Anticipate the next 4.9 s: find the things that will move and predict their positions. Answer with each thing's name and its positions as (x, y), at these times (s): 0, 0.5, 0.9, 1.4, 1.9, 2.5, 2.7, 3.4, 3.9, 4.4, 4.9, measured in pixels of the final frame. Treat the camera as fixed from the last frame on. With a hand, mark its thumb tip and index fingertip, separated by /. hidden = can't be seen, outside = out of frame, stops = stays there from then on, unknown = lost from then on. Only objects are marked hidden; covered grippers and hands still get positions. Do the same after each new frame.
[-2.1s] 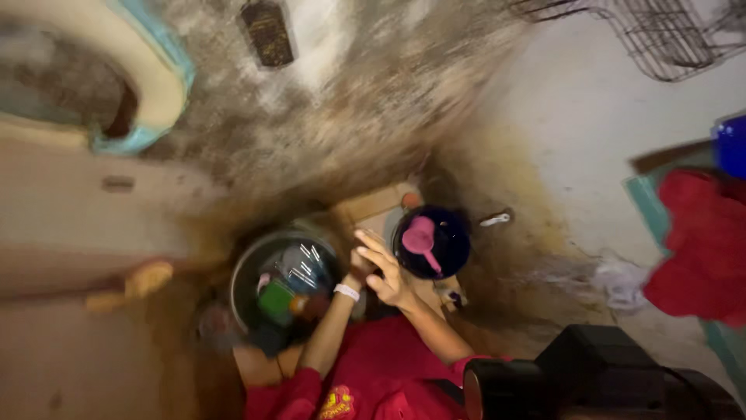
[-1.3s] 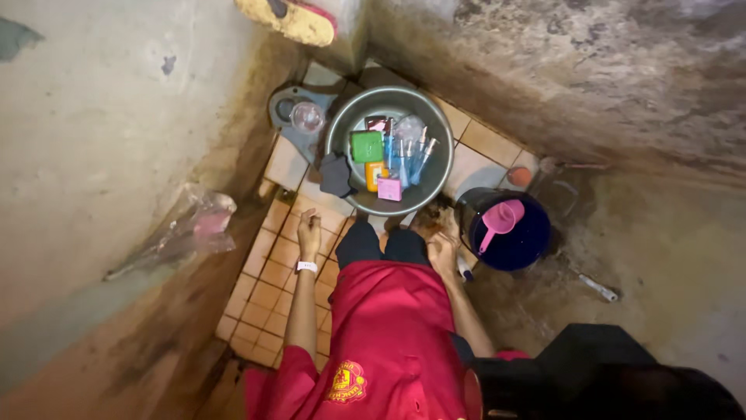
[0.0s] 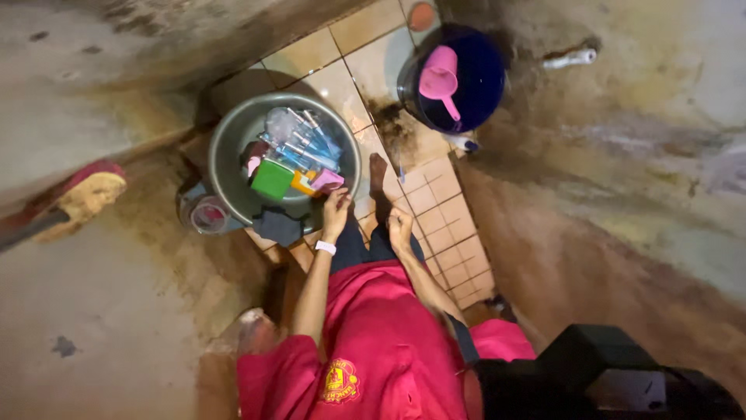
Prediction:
small pink soap box: (328, 180) (328, 180) (328, 180) (328, 180) (328, 180) (328, 180) (300, 173) (322, 221) (326, 218) (340, 213) (418, 211)
left hand: (350, 192)/(347, 184) (325, 195)/(323, 188) (342, 209)/(341, 205) (358, 218)/(356, 212) (362, 242)/(360, 235) (354, 250)/(340, 243) (348, 251)/(337, 245) (338, 211)/(329, 200) (341, 207)/(331, 199) (355, 200)/(349, 186) (358, 161)/(367, 148)
right hand: (390, 210)/(390, 220) (443, 220)/(439, 221) (449, 160)/(445, 162) (424, 164)/(419, 165) (404, 163)/(401, 163) (310, 155)/(303, 134) (314, 155)/(302, 134) (359, 197)/(346, 194) (355, 193)/(345, 178) (359, 186)/(350, 178) (407, 179)/(404, 156)

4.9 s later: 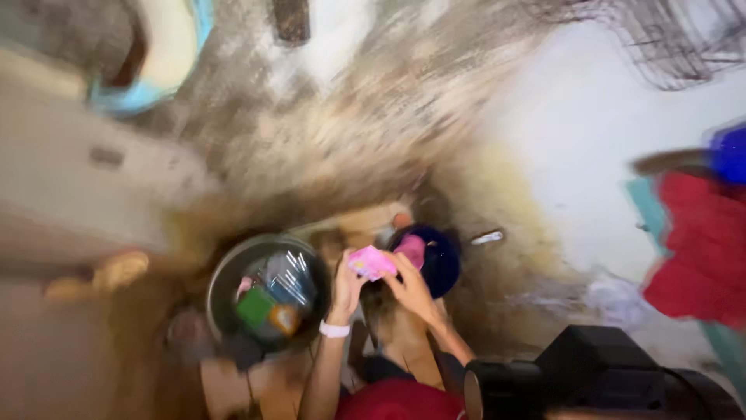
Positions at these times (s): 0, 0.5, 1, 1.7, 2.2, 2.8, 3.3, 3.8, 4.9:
small pink soap box: (372, 264) (513, 204) outside outside outside outside (576, 60) (426, 120) (352, 220)
white container with green lid: (255, 307) (255, 307) (255, 307) (255, 307) (255, 307) (255, 307) (255, 307) (255, 307) (299, 217)
left hand: (349, 252)/(360, 245) (458, 179)/(470, 168) (544, 135)/(554, 121) (549, 108)/(557, 99) (539, 108)/(547, 101) (510, 126)/(515, 118) (425, 186)/(431, 175) (309, 240)/(311, 239) (312, 243)/(280, 222)
right hand: (385, 268)/(385, 249) (522, 213)/(533, 193) outside outside outside outside unknown

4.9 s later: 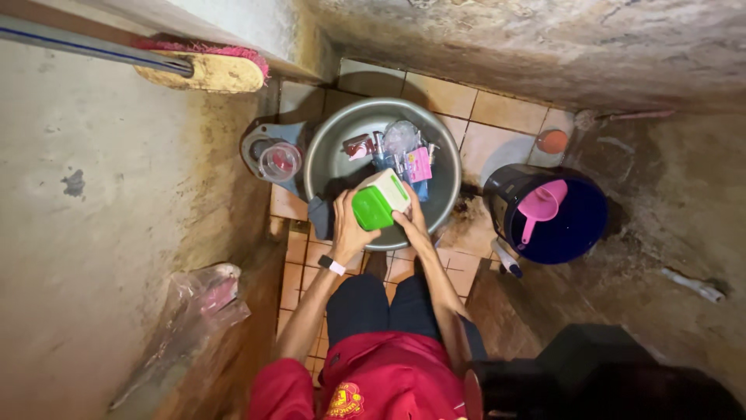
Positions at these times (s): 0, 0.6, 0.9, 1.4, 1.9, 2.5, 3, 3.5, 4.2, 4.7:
white container with green lid: (380, 201) (487, 281) (498, 290) (507, 304) (486, 334) (451, 334) (441, 341) (455, 335) (466, 326) (482, 330)
left hand: (377, 229)/(354, 188) (489, 306)/(462, 246) (489, 292)/(467, 260) (509, 323)/(492, 287) (483, 351)/(472, 311) (435, 311)/(446, 311) (429, 315)/(442, 315) (434, 310)/(448, 308) (459, 326)/(454, 298) (474, 350)/(462, 305)
right hand: (393, 211)/(404, 184) (508, 296)/(494, 271) (516, 311)/(511, 292) (522, 326)/(532, 307) (499, 368)/(503, 323) (477, 357)/(472, 326) (487, 338)/(475, 318) (460, 371)/(462, 331) (474, 348)/(481, 321) (481, 352)/(495, 329)

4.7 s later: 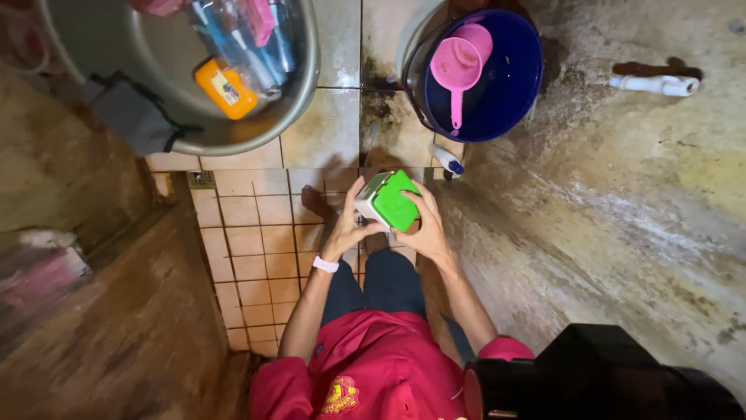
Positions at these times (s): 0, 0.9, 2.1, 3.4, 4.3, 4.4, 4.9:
white container with green lid: (389, 201) (398, 210) (378, 159) (355, 148) (354, 135) stops
pink water dipper: (459, 61) (459, 61) (459, 61) (453, 96) (406, 139) stops
left hand: (383, 228)/(360, 178) (397, 240)/(372, 186) (374, 170)/(344, 151) (356, 161)/(322, 140) (371, 155)/(338, 117) (374, 158)/(347, 120) (365, 157)/(375, 129)
right hand: (395, 230)/(403, 193) (416, 214)/(420, 172) (486, 120)/(485, 120) (461, 127)/(459, 129) (427, 185)/(433, 173) stops

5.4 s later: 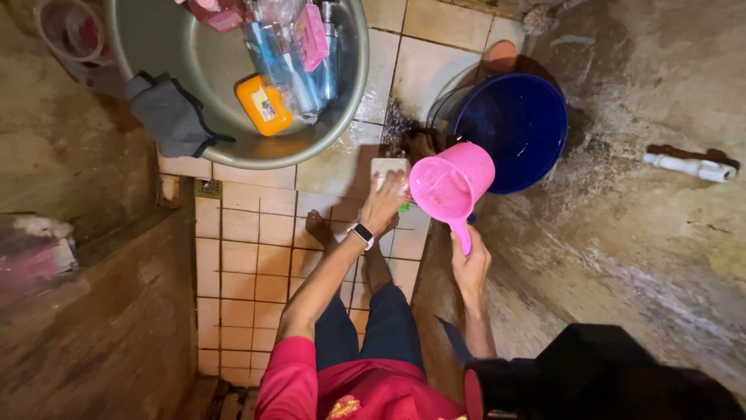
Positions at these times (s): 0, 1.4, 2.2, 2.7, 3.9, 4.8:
white container with green lid: (390, 180) (335, 197) (344, 207) (357, 222) (449, 236) (382, 189)
pink water dipper: (449, 184) (498, 270) stops
blue and white scrub brush: hidden (382, 182) (396, 206) (382, 273) (424, 263) (416, 297)
left hand: (387, 203)/(411, 181) (333, 205)/(314, 201) (339, 222)/(318, 196) (348, 241)/(331, 200) (426, 258)/(473, 259) (371, 218)/(343, 167)
right hand: (457, 234)/(466, 225) (380, 177)/(390, 177) (393, 212)/(398, 199) (364, 267)/(357, 256) (444, 229)/(436, 221) (390, 277)/(397, 268)

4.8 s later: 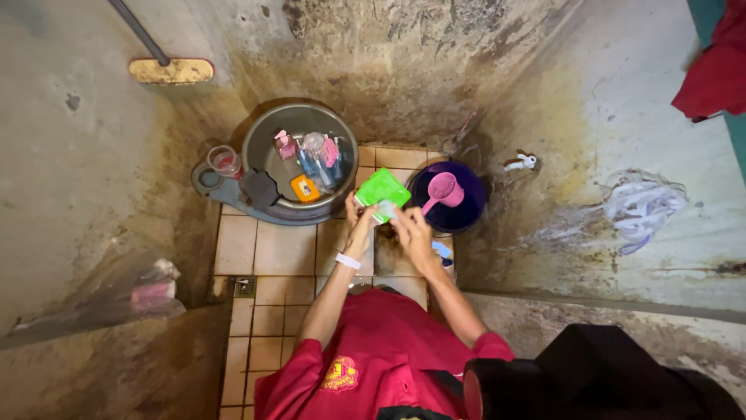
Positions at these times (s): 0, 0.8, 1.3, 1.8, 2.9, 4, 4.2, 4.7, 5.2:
white container with green lid: (381, 195) (377, 217) (373, 214) (365, 218) (366, 212) (370, 211) (372, 216) (367, 212) (373, 217)
blue and white scrub brush: (413, 230) (415, 225) (410, 236) (401, 245) (408, 251) (416, 230) (416, 227) (418, 224) (420, 235)
left hand: (378, 209)/(357, 192) (372, 227)/(360, 201) (371, 227)/(356, 202) (355, 223)/(343, 212) (355, 214)/(346, 215) (351, 216)/(366, 216) (353, 220)/(368, 219) (351, 218)/(362, 214) (365, 224)/(351, 207)
right hand: (394, 221)/(395, 209) (393, 214)/(392, 209) (388, 225)/(386, 214) (379, 236)/(378, 223) (387, 247)/(384, 234) (398, 221)/(398, 209) (400, 212)/(401, 200) (404, 209)/(405, 201) (401, 219)/(403, 209)

